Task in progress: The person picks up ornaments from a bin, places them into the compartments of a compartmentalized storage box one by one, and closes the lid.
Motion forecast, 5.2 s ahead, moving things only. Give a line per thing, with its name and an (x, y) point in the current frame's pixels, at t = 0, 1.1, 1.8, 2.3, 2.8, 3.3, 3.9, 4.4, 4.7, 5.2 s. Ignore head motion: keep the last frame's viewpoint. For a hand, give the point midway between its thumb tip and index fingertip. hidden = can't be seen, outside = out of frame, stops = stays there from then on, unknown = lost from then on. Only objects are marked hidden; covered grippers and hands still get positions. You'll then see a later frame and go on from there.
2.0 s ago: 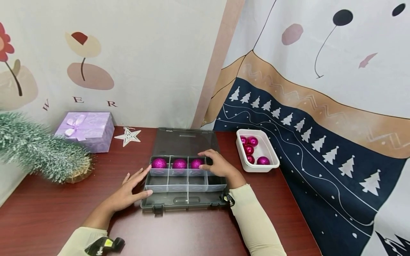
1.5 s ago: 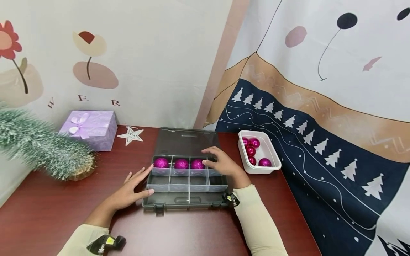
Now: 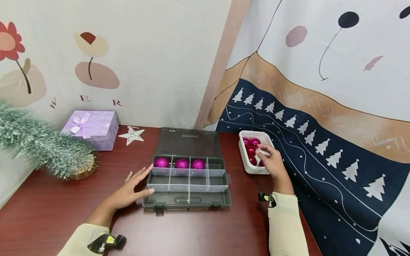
glittery magenta ball ornament: (262, 164) (263, 163) (263, 162) (262, 163) (262, 162) (263, 155) (256, 150) (248, 147) (242, 148) (227, 154)
right hand: (252, 149) (258, 156) (256, 157) (256, 160) (257, 160) (260, 154) (254, 149) (244, 145) (236, 148) (221, 153)

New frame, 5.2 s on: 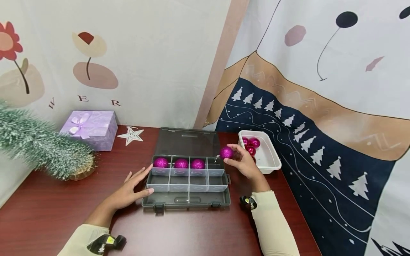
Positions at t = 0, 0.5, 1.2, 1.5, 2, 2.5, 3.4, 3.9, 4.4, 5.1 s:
glittery magenta ball ornament: (227, 154) (221, 157) (217, 162) (215, 164) stops
right hand: (220, 153) (215, 156) (212, 162) (211, 162) (215, 159) (231, 151) (249, 146) (247, 154) (247, 160) (247, 159)

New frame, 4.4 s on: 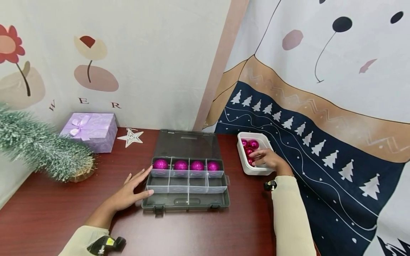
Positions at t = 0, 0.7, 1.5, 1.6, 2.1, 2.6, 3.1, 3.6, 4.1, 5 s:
shiny pink ball ornament: (251, 162) (251, 161) (254, 150) (253, 150) (240, 153) (228, 154) (216, 154) (211, 154) (198, 160) (179, 167)
right hand: (246, 161) (246, 161) (251, 149) (251, 149) (238, 151) (223, 151) (212, 149) (204, 154) (191, 160) (172, 169)

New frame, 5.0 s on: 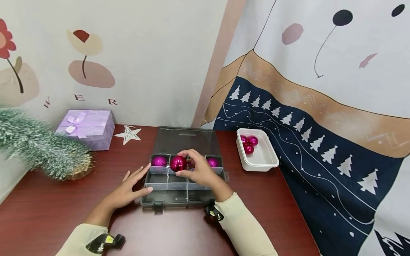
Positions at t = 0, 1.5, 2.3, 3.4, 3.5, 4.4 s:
shiny pink ball ornament: (178, 164) (159, 176) stops
right hand: (171, 166) (153, 173) (162, 173) (206, 154) (209, 152) (240, 140)

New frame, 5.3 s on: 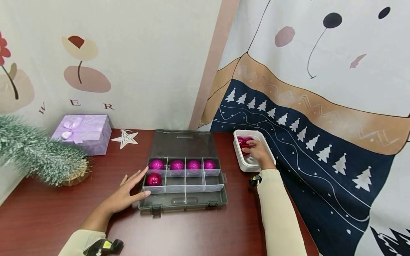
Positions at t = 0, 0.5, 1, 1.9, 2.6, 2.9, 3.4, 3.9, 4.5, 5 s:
shiny pink ball ornament: (245, 151) (246, 151) (247, 150) (245, 144) (229, 147) (220, 150) (206, 156) (195, 160) (184, 168) (178, 169)
right hand: (240, 147) (239, 149) (239, 149) (241, 143) (225, 146) (217, 149) (202, 156) (190, 162) (178, 169) (174, 167)

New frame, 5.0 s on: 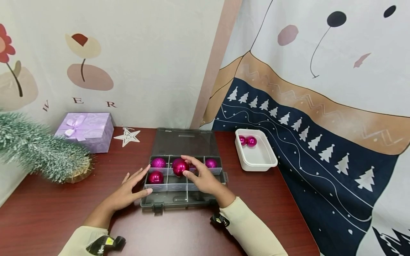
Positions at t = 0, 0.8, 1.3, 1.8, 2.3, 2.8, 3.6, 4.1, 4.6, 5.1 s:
shiny pink ball ornament: (180, 167) (186, 166) (182, 168) (178, 173) (179, 175) (179, 176) stops
right hand: (176, 166) (177, 165) (175, 168) (171, 172) (172, 174) (171, 174) (174, 173) (189, 163) (216, 149) (236, 139)

